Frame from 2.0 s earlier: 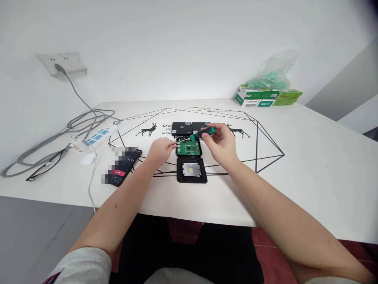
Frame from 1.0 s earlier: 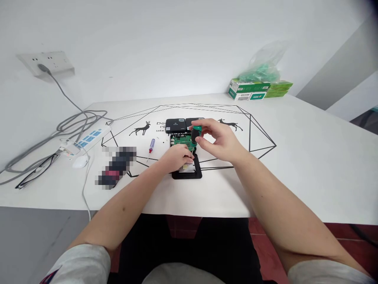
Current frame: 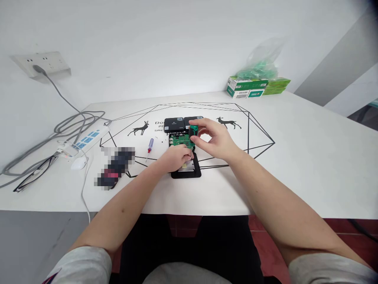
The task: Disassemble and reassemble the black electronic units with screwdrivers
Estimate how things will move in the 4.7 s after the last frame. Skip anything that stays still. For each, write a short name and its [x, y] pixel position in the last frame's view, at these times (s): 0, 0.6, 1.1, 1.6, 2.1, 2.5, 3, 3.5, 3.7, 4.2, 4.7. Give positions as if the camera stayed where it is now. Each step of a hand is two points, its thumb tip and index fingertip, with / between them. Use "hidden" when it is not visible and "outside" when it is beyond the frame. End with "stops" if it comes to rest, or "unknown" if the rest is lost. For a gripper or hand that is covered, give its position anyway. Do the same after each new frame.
left hand: [187, 155]/[190, 160] [188, 157]/[191, 161] [187, 157]/[190, 161] [171, 147]/[174, 150] [160, 144]/[160, 146] [158, 145]/[160, 142] [155, 149]/[165, 146] [158, 147]/[165, 147] [158, 146]/[165, 146] [158, 145]/[164, 147] [160, 143]/[164, 145]
right hand: [192, 138]/[186, 125] [188, 138]/[192, 126] [190, 134]/[192, 126] [195, 131]/[191, 125] [199, 128]/[193, 123] [197, 130]/[197, 126] [200, 128]/[192, 123] [190, 133]/[197, 126] [200, 128]/[191, 125] [196, 129]/[191, 122] [198, 130]/[194, 125]

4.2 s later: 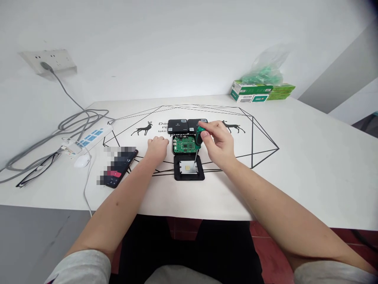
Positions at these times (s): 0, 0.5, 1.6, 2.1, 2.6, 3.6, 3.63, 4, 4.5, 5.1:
green and black screwdriver: [199, 140] [200, 140] [202, 143] [200, 139] [208, 130] [210, 130] [210, 131] [205, 136] [206, 137] [204, 141]
left hand: [161, 146]/[167, 148] [163, 144]/[167, 146] [177, 136]/[177, 137] [182, 140]/[178, 136] [185, 150]/[187, 144] [186, 152]/[194, 146] [186, 152]/[194, 146] [194, 161]/[201, 154] [196, 164]/[203, 157] [197, 167]/[199, 164]
right hand: [203, 132]/[197, 125] [204, 133]/[200, 128] [198, 136]/[204, 130] [198, 138]/[198, 127] [209, 127]/[214, 115] [213, 127]/[222, 112] [213, 127]/[222, 112] [208, 134]/[211, 121] [208, 134]/[211, 122] [201, 139]/[203, 128]

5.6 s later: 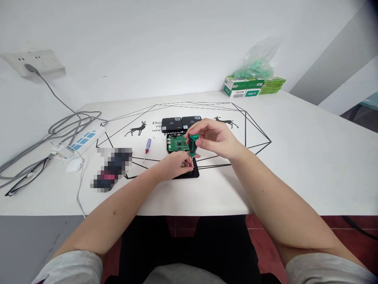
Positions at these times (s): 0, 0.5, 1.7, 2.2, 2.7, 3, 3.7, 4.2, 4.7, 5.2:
left hand: [191, 168]/[190, 169] [191, 168]/[190, 170] [171, 153]/[174, 151] [170, 152]/[171, 146] [174, 159]/[166, 144] stops
right hand: [194, 142]/[192, 136] [196, 145]/[196, 139] [192, 136]/[189, 134] [185, 140]/[195, 134] [188, 139]/[183, 133] [191, 140]/[184, 134] [189, 141]/[191, 139] [183, 144]/[188, 136] [191, 142]/[189, 139] [195, 139]/[193, 137]

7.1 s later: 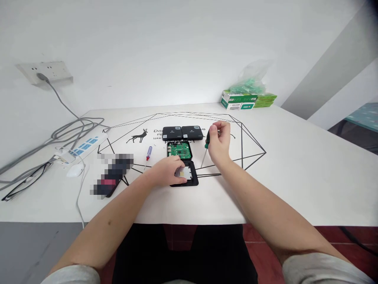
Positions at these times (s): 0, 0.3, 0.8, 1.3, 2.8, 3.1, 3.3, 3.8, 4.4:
green and black screwdriver: [208, 141] [217, 147] stops
black unit cover with metal plate and label: [184, 174] [185, 169] [175, 146] [184, 143] [179, 150] [180, 150] [179, 150] [180, 150] [180, 153]
black unit case with green circuit board: [180, 151] [180, 151] [180, 151] [180, 151] [179, 157] [179, 158] stops
left hand: [186, 180]/[182, 173] [185, 173]/[182, 166] [178, 158]/[173, 139] [175, 155]/[174, 142] [170, 152]/[171, 149] [171, 154]/[169, 151] [172, 154]/[169, 145] [172, 155]/[172, 146] [152, 145]/[154, 142]
right hand: [212, 127]/[210, 127] [208, 135]/[216, 138] [190, 133]/[189, 144] [185, 139]/[190, 139] [187, 150]/[187, 149] [187, 151]/[186, 151] [187, 148]/[188, 146] [184, 152]/[183, 142] [186, 165]/[183, 145]

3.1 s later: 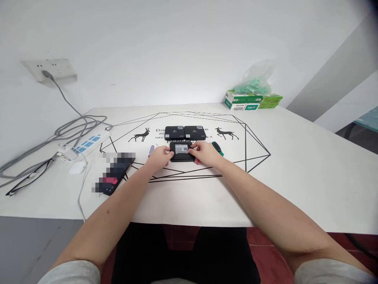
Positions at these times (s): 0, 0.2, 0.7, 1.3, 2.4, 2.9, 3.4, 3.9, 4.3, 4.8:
black unit cover with metal plate and label: [182, 150] [181, 149] [182, 149] [182, 152] [182, 157] stops
black unit case with green circuit board: [182, 158] [182, 157] [182, 157] [182, 160] [182, 166] stops
left hand: [173, 153]/[171, 150] [173, 154]/[171, 144] [174, 154]/[174, 146] [153, 144]/[155, 141] [170, 147]/[173, 150] [171, 150]/[175, 152] [163, 147]/[166, 149] [165, 146]/[167, 150] [173, 162]/[174, 166] [156, 145]/[161, 144]
right hand: [189, 150]/[188, 150] [189, 147]/[190, 145] [186, 151]/[185, 142] [187, 165]/[185, 145] [185, 165]/[183, 150] stops

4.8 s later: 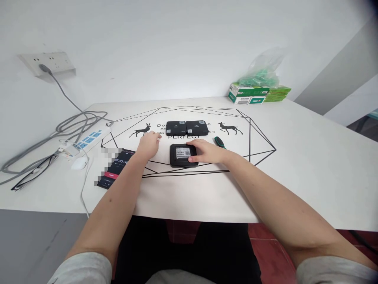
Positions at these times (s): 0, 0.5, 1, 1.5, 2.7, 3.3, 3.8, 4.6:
green and black screwdriver: [221, 144] [221, 144] [221, 144] [221, 144] [221, 144] [221, 144] [221, 144] [204, 129]
black unit cover with metal plate and label: [184, 153] [184, 153] [183, 152] [184, 153] [184, 155] [184, 155] [184, 155] [192, 157]
black unit case with green circuit board: [184, 163] [184, 163] [183, 164] [184, 164] [184, 164] [184, 164] [187, 164] [193, 167]
left hand: [157, 140]/[162, 140] [158, 140]/[159, 142] [160, 140]/[160, 143] [163, 138]/[164, 141] [187, 144]/[188, 144] [175, 149]/[178, 148] [185, 171]/[185, 148] [192, 174]/[192, 149]
right hand: [187, 160]/[184, 146] [187, 160]/[184, 146] [187, 170]/[182, 137] [188, 171]/[181, 136] [184, 144]/[189, 140] [192, 148]/[191, 151] [213, 146]/[215, 136] [200, 134]/[201, 113]

